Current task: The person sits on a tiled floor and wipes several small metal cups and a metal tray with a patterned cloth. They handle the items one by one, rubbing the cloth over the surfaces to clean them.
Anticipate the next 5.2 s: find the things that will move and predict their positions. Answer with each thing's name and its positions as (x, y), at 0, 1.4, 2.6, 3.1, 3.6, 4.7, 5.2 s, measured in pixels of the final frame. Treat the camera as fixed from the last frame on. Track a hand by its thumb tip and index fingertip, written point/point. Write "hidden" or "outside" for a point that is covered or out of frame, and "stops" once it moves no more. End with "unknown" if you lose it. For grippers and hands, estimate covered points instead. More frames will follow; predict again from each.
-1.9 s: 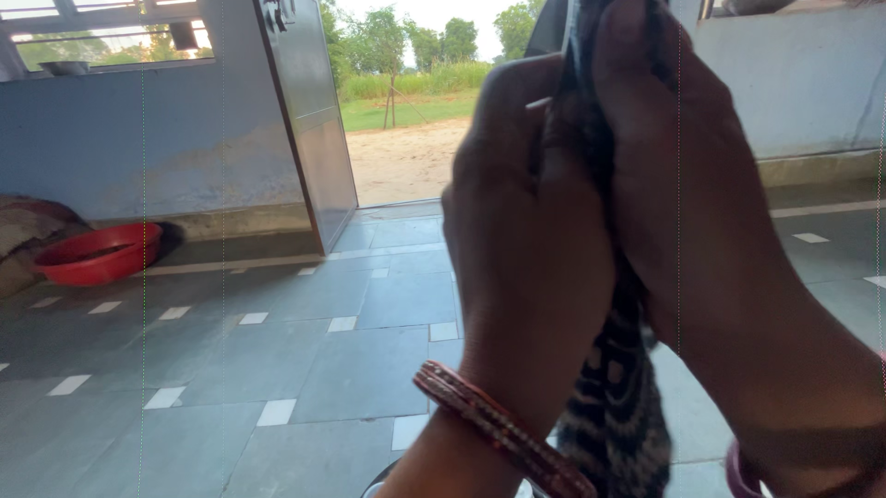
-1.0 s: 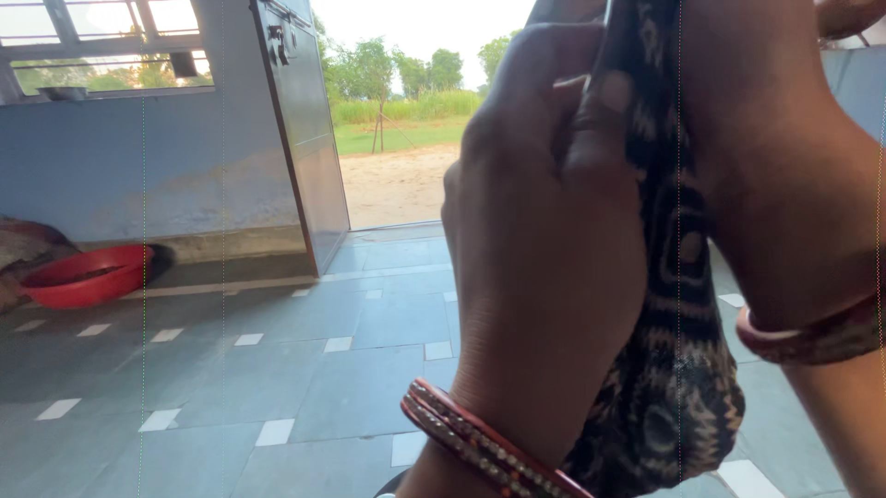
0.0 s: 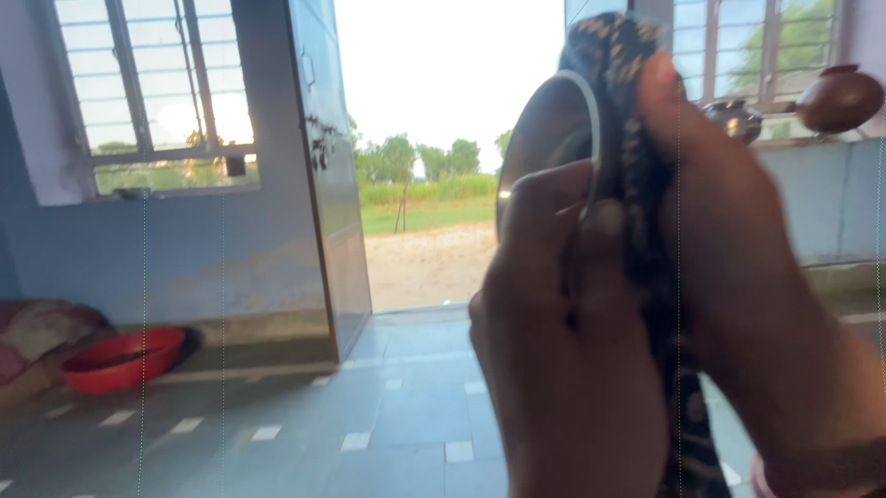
small steel bowl: (554, 145) (613, 11) (591, 82) (676, 88) (514, 59) (510, 44) (659, 74)
dark patterned cloth: (651, 249) (679, 224) (624, 259) (694, 253) (583, 246) (585, 270) (669, 263)
left hand: (599, 207)/(609, 181) (639, 67)/(661, 63) (583, 116)/(607, 121) (672, 117)/(689, 108) (549, 67)/(548, 80) (537, 65)/(536, 64) (641, 113)/(656, 103)
right hand: (662, 74)/(595, 134) (750, 1)/(664, 40) (657, 59)/(602, 81) (752, 56)/(685, 101) (569, 46)/(510, 81) (576, 48)/(522, 77) (728, 48)/(668, 78)

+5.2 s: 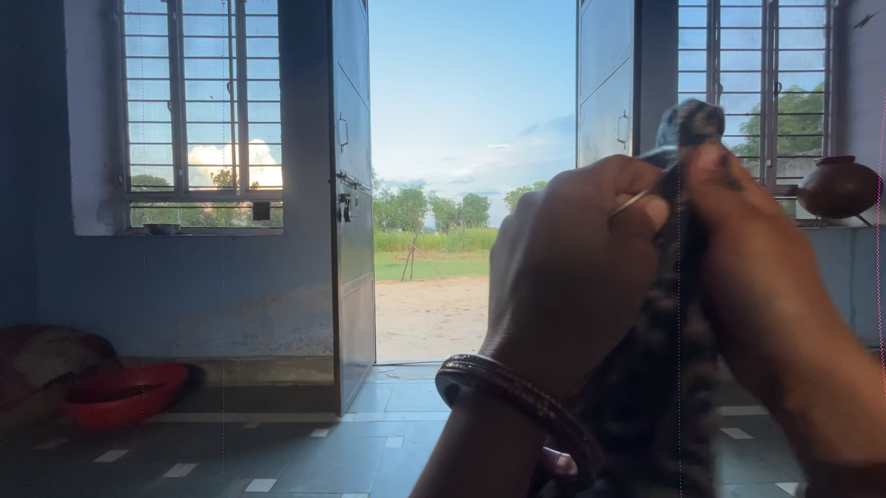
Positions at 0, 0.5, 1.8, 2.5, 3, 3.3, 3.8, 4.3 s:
small steel bowl: (656, 177) (634, 191) (583, 190) (622, 203) (569, 273) (576, 210) (744, 164) (667, 100)
dark patterned cloth: (664, 332) (647, 360) (625, 393) (650, 376) (675, 341) (641, 350) (758, 345) (740, 358)
left hand: (640, 208)/(653, 198) (542, 163)/(571, 172) (555, 146)/(599, 178) (563, 148)/(593, 203) (556, 190)/(558, 232) (595, 225)/(611, 216) (769, 212)/(747, 194) (693, 130)/(686, 122)
right hand: (714, 156)/(665, 170) (721, 182)/(678, 195) (619, 205)/(569, 267) (718, 131)/(644, 184) (770, 188)/(670, 216) (631, 181)/(613, 162) (848, 139)/(796, 148) (783, 115)/(706, 134)

